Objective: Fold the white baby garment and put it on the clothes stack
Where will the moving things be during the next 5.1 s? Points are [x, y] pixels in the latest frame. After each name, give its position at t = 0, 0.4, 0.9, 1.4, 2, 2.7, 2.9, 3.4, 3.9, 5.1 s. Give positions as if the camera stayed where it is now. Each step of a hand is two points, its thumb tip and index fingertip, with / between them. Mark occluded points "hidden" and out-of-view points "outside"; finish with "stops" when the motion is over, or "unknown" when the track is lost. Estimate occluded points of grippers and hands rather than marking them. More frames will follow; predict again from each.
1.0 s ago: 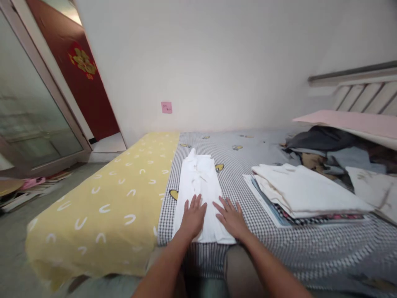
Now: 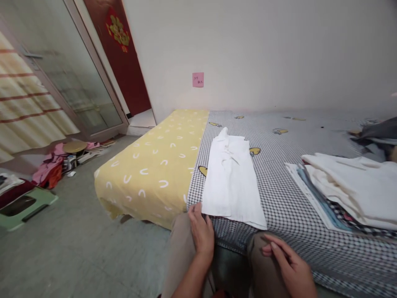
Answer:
white baby garment: [231, 175] [231, 175] [231, 175] [232, 176] [233, 174] [233, 175] [234, 174] [231, 175] [230, 171] [229, 166]
left hand: [204, 216]/[200, 204] [203, 211]/[202, 209] [212, 211]/[209, 207] [207, 210]/[210, 210] [205, 204]/[209, 206] [205, 204]/[209, 206] [205, 203]/[217, 209] [208, 206]/[218, 211] [224, 214]/[222, 213] [221, 205]/[224, 213]
right hand: [272, 244]/[264, 237] [270, 243]/[263, 236] [271, 242]/[264, 236] [271, 242]/[264, 236] [278, 223]/[269, 223] [261, 215]/[260, 229] [261, 216]/[259, 229] [234, 223]/[226, 207] [228, 197]/[226, 203] [237, 186]/[233, 190]

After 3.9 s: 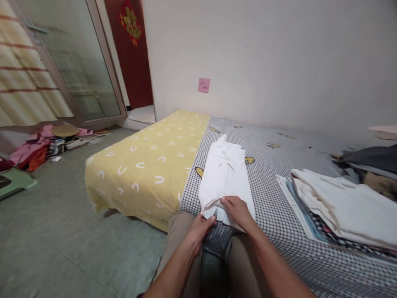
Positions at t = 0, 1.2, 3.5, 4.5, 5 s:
left hand: [216, 216]/[214, 215] [214, 207]/[216, 214] [197, 202]/[197, 205] [194, 205]/[208, 198] [203, 195]/[207, 193]
right hand: [221, 199]/[219, 205] [232, 190]/[227, 194] [251, 220]/[254, 223] [244, 221]/[232, 207] [243, 211]/[235, 205]

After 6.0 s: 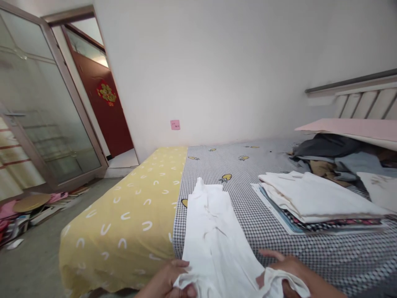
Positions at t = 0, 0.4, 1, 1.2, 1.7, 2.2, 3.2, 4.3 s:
white baby garment: [216, 242] [217, 223] [216, 222] [216, 221] [219, 256] [214, 232] [216, 221] [216, 221]
left hand: [195, 280]/[198, 290] [197, 198]/[198, 206] [205, 207]/[200, 203] [207, 238]/[209, 235] [202, 291]/[211, 273] [213, 209]/[216, 199] [212, 210]/[211, 200] [204, 175]/[193, 173]
right hand: [264, 278]/[262, 286] [230, 204]/[231, 204] [224, 205]/[226, 201] [239, 235]/[234, 230] [239, 278]/[230, 270] [209, 215]/[205, 206] [215, 185]/[212, 188] [217, 188]/[215, 182]

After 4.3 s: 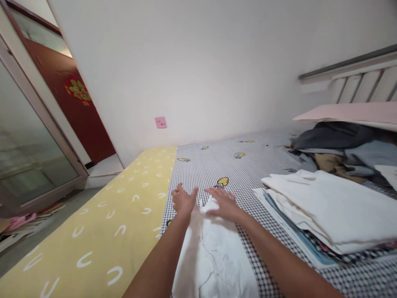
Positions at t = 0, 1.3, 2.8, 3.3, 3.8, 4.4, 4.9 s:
white baby garment: [215, 257] [213, 265] [212, 273] [214, 272] [214, 266] outside outside
left hand: [194, 187]/[180, 186] [185, 219]/[181, 216] [173, 218]/[175, 217] [162, 224]/[158, 220] [187, 230]/[189, 217] outside/[169, 285] outside
right hand: [212, 205]/[208, 195] [220, 213]/[222, 202] [225, 212]/[220, 214] [239, 207]/[240, 204] [219, 225]/[215, 213] [264, 277]/[251, 252] outside

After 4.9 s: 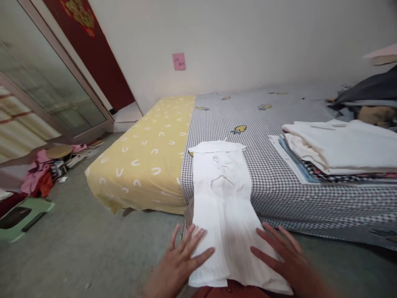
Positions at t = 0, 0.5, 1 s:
white baby garment: [226, 210] [221, 191] [218, 172]
right hand: [267, 255]/[251, 249] [256, 207]/[251, 211] [234, 149]/[232, 147]

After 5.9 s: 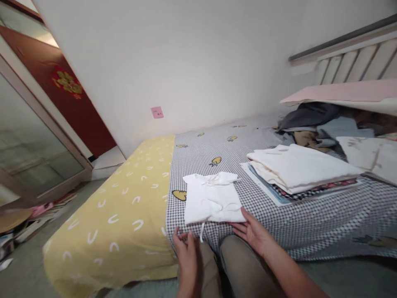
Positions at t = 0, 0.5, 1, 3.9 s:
left hand: [190, 229]/[180, 227] [194, 219]/[191, 229] [197, 187]/[194, 175] [193, 226]/[198, 230]
right hand: [240, 208]/[238, 210] [241, 209]/[242, 198] [221, 183]/[219, 172] [240, 258]/[233, 252]

